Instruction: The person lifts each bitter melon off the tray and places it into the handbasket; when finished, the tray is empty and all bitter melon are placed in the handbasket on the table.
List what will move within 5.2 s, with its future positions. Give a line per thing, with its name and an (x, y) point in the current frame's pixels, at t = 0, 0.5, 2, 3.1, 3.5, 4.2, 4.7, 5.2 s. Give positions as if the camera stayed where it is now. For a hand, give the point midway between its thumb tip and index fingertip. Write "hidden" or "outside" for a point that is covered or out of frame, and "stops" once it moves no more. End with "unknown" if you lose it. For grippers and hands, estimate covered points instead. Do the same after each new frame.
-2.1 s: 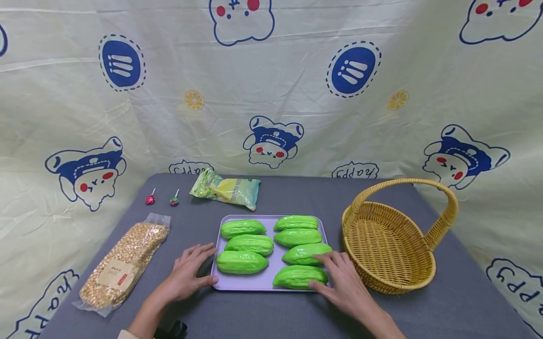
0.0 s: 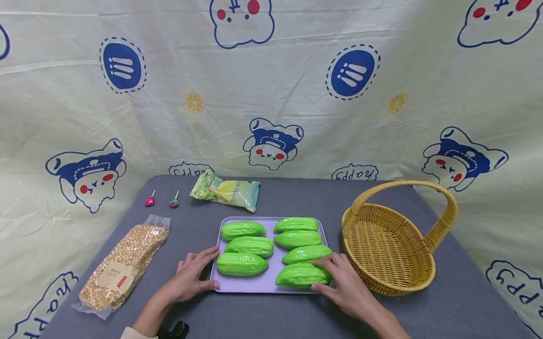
green bitter melon: (304, 275) (321, 265) (383, 232) (380, 218) (377, 219) (374, 223) stops
right hand: (320, 273) (338, 262) (400, 231) (393, 216) (391, 218) (387, 221) stops

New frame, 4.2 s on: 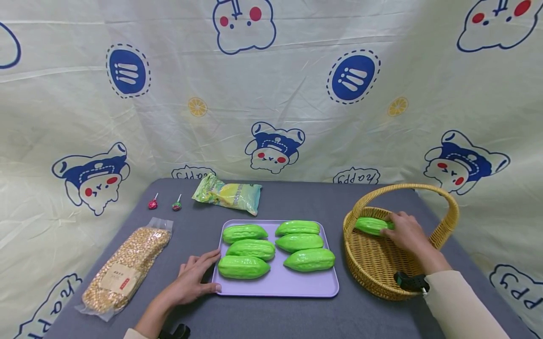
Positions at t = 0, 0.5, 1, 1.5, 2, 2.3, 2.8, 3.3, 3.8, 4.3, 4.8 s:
right hand: (388, 225) (388, 226) (387, 227) (386, 225) (386, 218) (384, 218) (377, 226) (359, 239) (334, 258) (324, 261) (318, 261)

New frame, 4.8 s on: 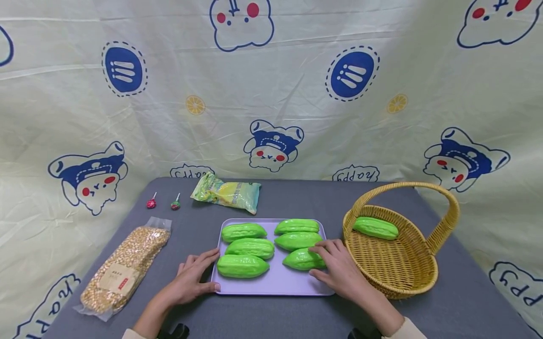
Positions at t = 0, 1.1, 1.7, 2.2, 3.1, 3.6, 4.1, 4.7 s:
green bitter melon: (307, 259) (303, 271) (304, 269) (313, 258) (355, 241) (376, 236) (383, 229) (381, 229)
right hand: (318, 260) (313, 267) (315, 267) (326, 257) (368, 241) (388, 235) (396, 227) (394, 228)

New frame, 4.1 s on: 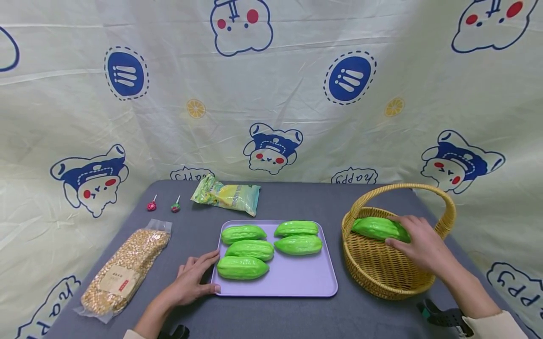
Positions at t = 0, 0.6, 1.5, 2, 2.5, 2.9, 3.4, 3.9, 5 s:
green bitter melon: (381, 230) (379, 230) (378, 239) (380, 244) (381, 243) (382, 243) (383, 244) stops
right hand: (394, 228) (392, 229) (389, 239) (393, 244) (393, 244) (392, 243) (387, 235) (384, 232) (356, 245)

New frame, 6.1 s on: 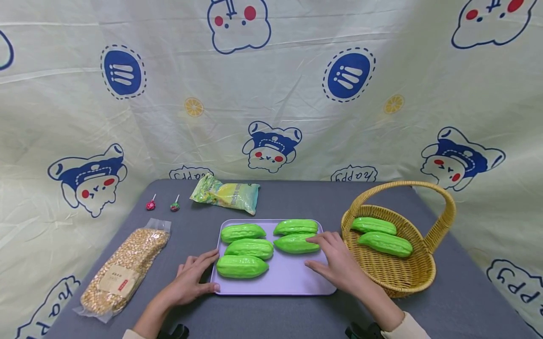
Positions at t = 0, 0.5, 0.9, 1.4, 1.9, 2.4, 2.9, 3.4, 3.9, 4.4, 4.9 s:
green bitter melon: (298, 243) (297, 244) (297, 243) (298, 243) (297, 243) (297, 243) (298, 241) (304, 238) (316, 241) (339, 247) (361, 251)
right hand: (314, 250) (309, 246) (308, 245) (308, 241) (309, 241) (310, 241) (312, 240) (318, 239) (330, 242) (354, 247) (374, 251)

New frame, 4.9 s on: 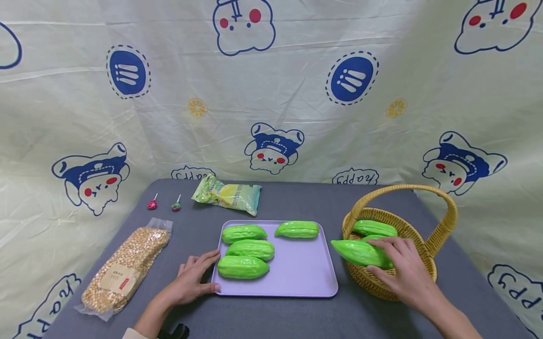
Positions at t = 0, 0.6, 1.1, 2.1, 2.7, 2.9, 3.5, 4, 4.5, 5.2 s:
green bitter melon: (362, 253) (380, 250) (384, 251) (385, 258) stops
right hand: (375, 254) (393, 253) (396, 252) (398, 259) (399, 261) (399, 261) (396, 258) (387, 252) (371, 251) (341, 253)

